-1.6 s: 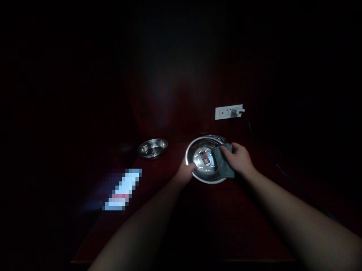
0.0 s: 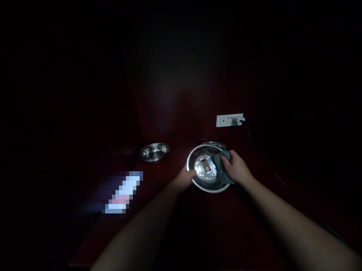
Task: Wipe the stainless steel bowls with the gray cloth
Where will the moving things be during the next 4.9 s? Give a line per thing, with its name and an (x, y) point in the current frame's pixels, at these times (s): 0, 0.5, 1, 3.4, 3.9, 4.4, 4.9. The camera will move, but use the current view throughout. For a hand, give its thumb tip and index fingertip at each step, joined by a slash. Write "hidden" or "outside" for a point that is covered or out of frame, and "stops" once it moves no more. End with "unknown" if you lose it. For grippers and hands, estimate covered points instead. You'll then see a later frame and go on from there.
left hand: (199, 176)/(202, 167) (202, 176)/(202, 162) (204, 172)/(198, 157) unknown

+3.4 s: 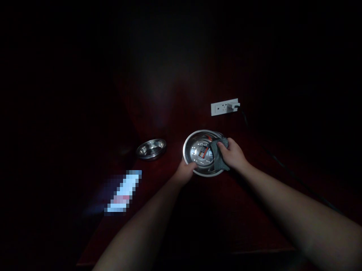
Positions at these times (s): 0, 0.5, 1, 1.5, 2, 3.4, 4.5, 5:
stainless steel bowl with label: (205, 154) (204, 154) (206, 155) (210, 160) (206, 153) (206, 153) stops

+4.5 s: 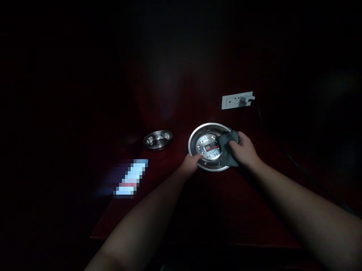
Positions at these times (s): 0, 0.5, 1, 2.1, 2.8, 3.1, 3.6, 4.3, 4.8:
left hand: (203, 156)/(204, 152) (202, 152)/(198, 142) (199, 160)/(202, 154) (201, 154)/(201, 148) (200, 153)/(200, 148) (201, 154)/(199, 146) stops

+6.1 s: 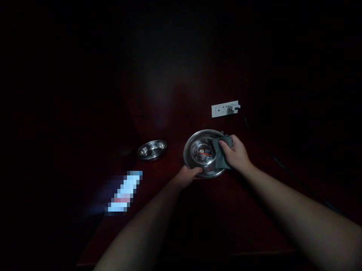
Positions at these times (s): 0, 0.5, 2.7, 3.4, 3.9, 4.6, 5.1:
gray cloth: (222, 152) (219, 154) (221, 142) (223, 148) (219, 149) (217, 147) (218, 150)
left hand: (204, 170)/(204, 162) (198, 162)/(196, 156) unknown

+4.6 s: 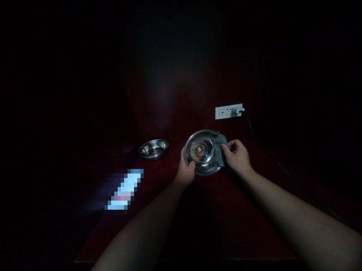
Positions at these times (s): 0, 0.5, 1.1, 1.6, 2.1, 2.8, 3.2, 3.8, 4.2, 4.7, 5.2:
stainless steel bowl with label: (205, 153) (205, 153) (207, 156) (210, 158) (213, 155) (209, 157) stops
gray cloth: (219, 149) (220, 152) (224, 148) (226, 146) (228, 150) (225, 153) stops
left hand: (194, 161)/(190, 145) (194, 161)/(189, 145) (198, 164)/(195, 152) (200, 167)/(200, 154) (204, 165)/(196, 150) (206, 167)/(202, 155) (202, 164)/(201, 160) (200, 163)/(200, 160) (202, 162)/(201, 157) (200, 165)/(201, 162) (200, 162)/(200, 160)

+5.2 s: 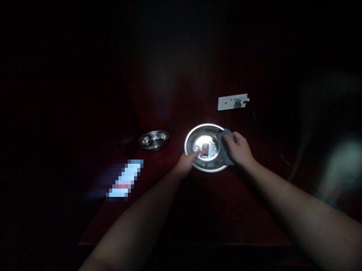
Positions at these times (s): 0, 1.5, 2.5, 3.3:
gray cloth: (226, 146) (223, 141) (225, 140) (227, 136)
right hand: (224, 136)/(227, 142) (223, 138)/(223, 136) (218, 144)/(219, 141) (225, 139)/(231, 138)

